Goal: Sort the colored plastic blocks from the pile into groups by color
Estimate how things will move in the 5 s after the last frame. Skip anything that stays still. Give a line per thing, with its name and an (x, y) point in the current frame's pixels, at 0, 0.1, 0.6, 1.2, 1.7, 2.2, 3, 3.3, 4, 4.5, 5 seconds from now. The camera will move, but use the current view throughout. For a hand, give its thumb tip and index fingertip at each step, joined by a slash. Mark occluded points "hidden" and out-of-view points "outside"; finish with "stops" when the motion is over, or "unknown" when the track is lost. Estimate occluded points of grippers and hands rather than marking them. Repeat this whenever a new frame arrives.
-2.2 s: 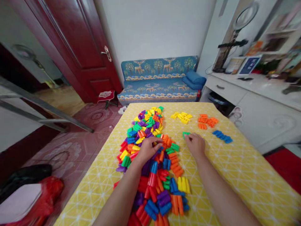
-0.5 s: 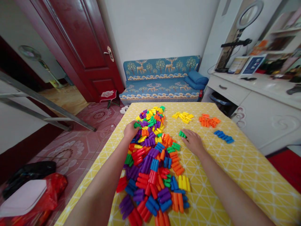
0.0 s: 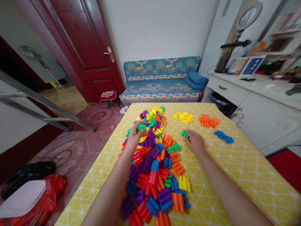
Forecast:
green plastic block: (142, 127) (148, 132) (163, 146) (191, 136) stops
green plastic block: hidden hidden hidden hidden hidden hidden (166, 143) (180, 136) (199, 136) stops
green plastic block: hidden hidden hidden hidden hidden hidden (159, 145) (156, 145) (158, 143) (186, 135) (201, 142)
left hand: (144, 129)/(144, 122) (151, 135)/(151, 125) (168, 149)/(164, 136) (156, 140)/(157, 135) (137, 133)/(134, 126) unknown
right hand: (186, 136)/(185, 130) (184, 135)/(184, 129) (165, 152)/(162, 142) (193, 139)/(193, 135) (191, 137)/(189, 135) (192, 137)/(190, 136) (169, 147)/(167, 138) (182, 138)/(181, 132) (159, 151)/(158, 140) (192, 135)/(189, 131) (181, 139)/(177, 138)

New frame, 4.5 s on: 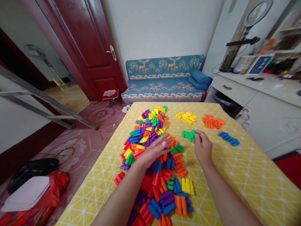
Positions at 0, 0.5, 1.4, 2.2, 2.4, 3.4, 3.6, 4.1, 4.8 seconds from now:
green plastic block: (185, 133) (185, 133) (185, 133) (185, 133) (185, 133) (185, 133) (185, 133) (186, 131) (192, 131)
green plastic block: (195, 136) (195, 136) (195, 136) (195, 136) (195, 136) (195, 136) (195, 136) (195, 130) hidden
green plastic block: (190, 136) (205, 143) (205, 143) (205, 143) (205, 143) hidden hidden hidden hidden
green plastic block: hidden hidden hidden (158, 131) (160, 134) (191, 142) (193, 141) (189, 135) (190, 140)
left hand: (165, 142)/(170, 135) (156, 127)/(160, 117) (157, 123)/(156, 116) (161, 136)/(159, 132) (162, 139)/(161, 129) (160, 134)/(159, 134) stops
right hand: (196, 136)/(193, 132) (184, 140)/(180, 139) (183, 141)/(179, 140) (181, 141)/(177, 139) (169, 146)/(166, 139) (196, 139)/(198, 137) (188, 138)/(198, 131) (184, 133)/(189, 130) (189, 131)/(193, 130)

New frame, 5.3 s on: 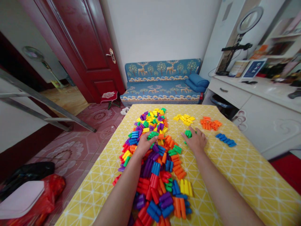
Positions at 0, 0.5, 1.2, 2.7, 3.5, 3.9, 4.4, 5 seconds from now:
green plastic block: (153, 135) (153, 135) (155, 137) (205, 137) stops
green plastic block: (152, 146) (153, 145) hidden (153, 144) (151, 143) (158, 147) (186, 135) (186, 134)
left hand: (158, 137)/(158, 136) (158, 136)/(158, 136) (160, 139)/(160, 135) (151, 131)/(159, 130) (146, 129)/(156, 131) (157, 137)/(164, 134) (152, 134)/(159, 132) (137, 127)/(138, 126)
right hand: (184, 133)/(191, 128) (185, 134)/(191, 131) (177, 139)/(174, 133) (179, 138)/(176, 134) (154, 153)/(153, 148) (156, 148)/(153, 143) (185, 138)/(183, 132) (175, 141)/(172, 139)

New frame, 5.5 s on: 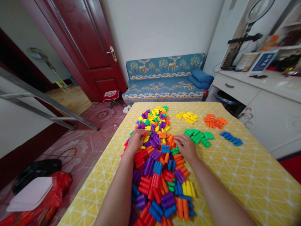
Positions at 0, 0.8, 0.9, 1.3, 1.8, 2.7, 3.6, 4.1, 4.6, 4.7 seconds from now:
orange plastic block: hidden (168, 146) (169, 146) (169, 141) (221, 119) hidden hidden hidden hidden hidden
orange plastic block: hidden hidden hidden hidden hidden hidden (156, 133) (151, 129) stops
red plastic block: hidden hidden hidden hidden hidden hidden (153, 147) (152, 142) (156, 142) (158, 143)
left hand: (143, 137)/(149, 132) (168, 144)/(168, 141) (168, 144)/(169, 141) (165, 140)/(167, 139) (148, 144)/(150, 139) (146, 154)/(152, 146) (156, 136)/(153, 130) (153, 133)/(147, 128) (154, 132)/(148, 129) (156, 133)/(151, 130)
right hand: (176, 141)/(173, 139) (170, 142)/(167, 139) (168, 142)/(165, 139) (165, 146)/(164, 137) (215, 116)/(219, 119) (166, 140)/(159, 132) (162, 146)/(160, 141) (161, 150)/(160, 147) (156, 153)/(161, 137) (157, 152)/(161, 137)

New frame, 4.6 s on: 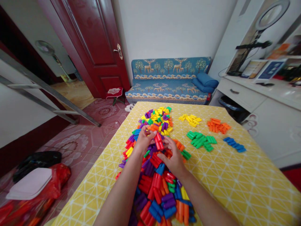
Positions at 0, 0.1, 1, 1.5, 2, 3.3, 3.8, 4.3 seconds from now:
orange plastic block: (154, 127) (154, 129) (160, 138) (150, 136) hidden (166, 144) (219, 128) (216, 130)
orange plastic block: (150, 129) (151, 132) (156, 139) (148, 136) hidden (149, 132) (154, 133) (158, 134)
red plastic block: (159, 142) (161, 143) (171, 143) (170, 143) (153, 146) hidden hidden hidden
left hand: (159, 131)/(152, 128) (161, 133)/(155, 129) (169, 144)/(165, 137) (158, 142)/(155, 136) (154, 139)/(154, 132) (150, 134)/(151, 130) (154, 134)/(154, 131) (158, 137)/(157, 133)
right hand: (159, 153)/(164, 138) (160, 152)/(165, 137) (174, 142)/(171, 142) (173, 141)/(169, 142) (162, 149)/(159, 145) (168, 143)/(168, 140) (217, 123)/(221, 122) (186, 134)/(187, 127)

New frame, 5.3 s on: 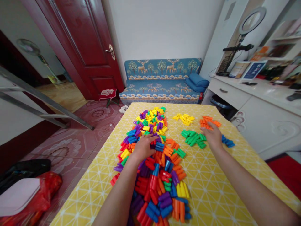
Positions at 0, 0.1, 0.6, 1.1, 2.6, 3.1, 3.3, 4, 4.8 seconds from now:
red plastic block: hidden (153, 143) (152, 142) (154, 140) (152, 138) (142, 151) (143, 146) (154, 139) (159, 139)
left hand: (154, 151)/(160, 138) (153, 148)/(159, 140) (154, 138)/(156, 139) (155, 144)/(154, 145) (155, 138)/(154, 137) (139, 157)/(147, 149) (142, 149)/(147, 144) (157, 141)/(158, 139) (158, 141)/(160, 140)

